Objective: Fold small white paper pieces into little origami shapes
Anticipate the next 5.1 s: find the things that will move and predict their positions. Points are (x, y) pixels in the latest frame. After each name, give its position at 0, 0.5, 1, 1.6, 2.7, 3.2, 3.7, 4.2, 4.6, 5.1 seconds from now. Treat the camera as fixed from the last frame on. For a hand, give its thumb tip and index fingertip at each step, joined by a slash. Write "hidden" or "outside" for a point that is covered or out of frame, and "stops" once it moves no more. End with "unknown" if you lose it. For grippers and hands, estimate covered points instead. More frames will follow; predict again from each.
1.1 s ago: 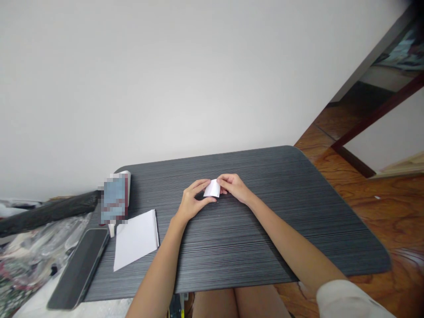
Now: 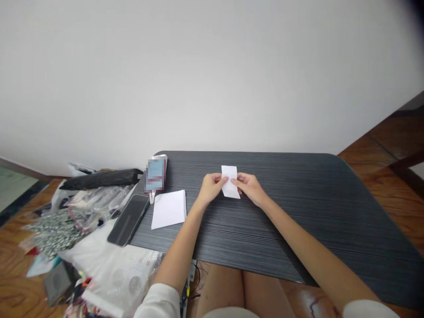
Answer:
creased white paper piece: (230, 181) (206, 196) (205, 205) (172, 212) (180, 209) (179, 211) (175, 210) (177, 217) hidden hidden
stack of white paper sheets: (170, 208) (170, 208) (171, 208) (165, 198) (167, 202) (166, 202) (160, 202) (164, 205) (165, 210) (163, 209)
left hand: (230, 178)/(231, 181) (180, 225)/(182, 203) (178, 216)/(181, 208) (162, 206)/(163, 198) (177, 212)/(175, 205) (169, 210)/(170, 205) (162, 210)/(163, 203) (164, 217)/(171, 204) (173, 222)/(178, 208) (176, 219)/(175, 210)
right hand: (231, 180)/(232, 181) (210, 196)/(204, 190) (206, 204)/(201, 199) (176, 212)/(172, 204) (178, 202)/(180, 193) (174, 203)/(174, 203) (181, 203)/(176, 208) (176, 205)/(169, 208) (180, 201)/(176, 205) (180, 200)/(174, 203)

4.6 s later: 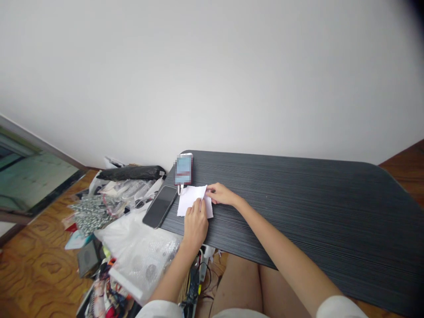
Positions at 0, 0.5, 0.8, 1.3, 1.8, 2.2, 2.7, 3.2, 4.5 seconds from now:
stack of white paper sheets: (193, 200) (192, 198) (194, 198) (198, 197) (199, 195) (198, 194) (196, 192) (196, 191) (194, 185)
white square paper sheet: hidden hidden hidden hidden hidden hidden hidden (215, 190) (233, 181)
left hand: (201, 211)/(206, 199) (204, 208)/(203, 201) (206, 214)/(201, 201) (203, 212)/(200, 202) (202, 210)/(201, 202) (195, 202)/(196, 195) (194, 206)/(199, 198) (188, 206)/(199, 195) (188, 202)/(197, 188)
right hand: (207, 194)/(203, 196) (207, 193)/(201, 194) (208, 191)/(204, 194) (221, 189)/(215, 186) (219, 205)/(213, 203) (218, 203)/(212, 198) (208, 204)/(206, 201) (224, 194)/(223, 184) (241, 188)/(237, 189)

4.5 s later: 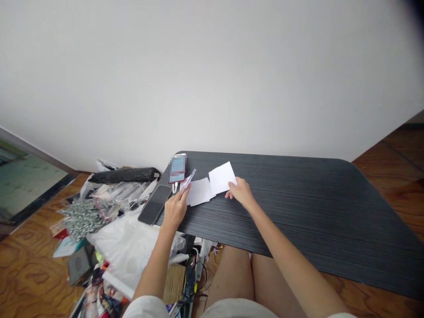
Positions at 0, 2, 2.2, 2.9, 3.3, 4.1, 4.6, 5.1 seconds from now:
stack of white paper sheets: (187, 183) (195, 190) stops
white square paper sheet: (223, 178) (252, 167) (253, 170) (259, 175) (256, 186) stops
left hand: (181, 199)/(190, 186) (248, 170)/(248, 167) (251, 173)/(248, 163) (254, 177)/(256, 177) (257, 178)/(255, 177) (252, 174)/(250, 175) (251, 174)/(251, 178) (249, 174)/(248, 179)
right hand: (230, 184)/(227, 185) (260, 174)/(256, 172) (260, 173)/(257, 171) (263, 171)/(264, 167) (257, 176)/(256, 173) (261, 171)/(263, 171) stops

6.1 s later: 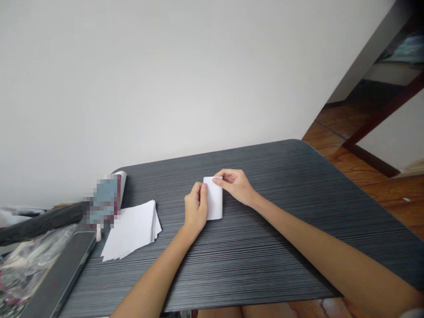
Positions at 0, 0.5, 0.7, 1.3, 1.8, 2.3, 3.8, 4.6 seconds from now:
white square paper sheet: (213, 198) (214, 197) (213, 198) (215, 197) (216, 197) (214, 197) (204, 189) (210, 184)
left hand: (205, 186)/(208, 196) (208, 185)/(211, 194) (207, 186)/(210, 190) (207, 186)/(212, 192) (208, 186)/(213, 192) (206, 185)/(211, 190) (194, 180)/(198, 188) (208, 187)/(208, 185)
right hand: (213, 180)/(215, 183) (213, 180)/(216, 182) (212, 180)/(215, 182) (213, 181)/(216, 182) (213, 181)/(216, 182) (214, 180)/(217, 184) (212, 202)/(213, 198) (215, 185)/(212, 185)

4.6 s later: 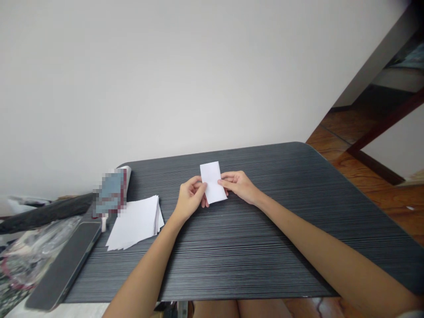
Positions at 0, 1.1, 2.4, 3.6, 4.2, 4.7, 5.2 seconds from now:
white square paper sheet: (213, 182) (217, 189) (213, 193) (216, 186) (216, 187) (215, 185) (218, 184)
right hand: (218, 182)/(214, 183) (222, 183)/(220, 184) (215, 191)/(214, 194) (218, 181)/(217, 176) (217, 183)/(221, 178) (216, 186)/(209, 184) (221, 184)/(212, 186)

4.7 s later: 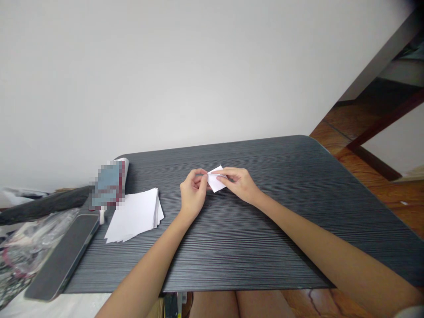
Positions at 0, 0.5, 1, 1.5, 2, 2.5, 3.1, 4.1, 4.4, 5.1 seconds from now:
left hand: (209, 176)/(207, 174) (213, 177)/(212, 178) (214, 178)/(214, 180) (217, 183)/(218, 180) (216, 183)/(219, 181) (217, 184)/(219, 184) (219, 183)/(221, 180) (218, 180)/(215, 170) (218, 180)/(218, 175) (220, 182)/(221, 181)
right hand: (217, 179)/(210, 177) (223, 177)/(214, 179) (223, 179)/(215, 184) (227, 179)/(218, 186) (228, 178)/(219, 185) (224, 181)/(218, 186) (223, 177)/(219, 175) (227, 172)/(223, 166) (225, 175)/(220, 171) (226, 179)/(225, 180)

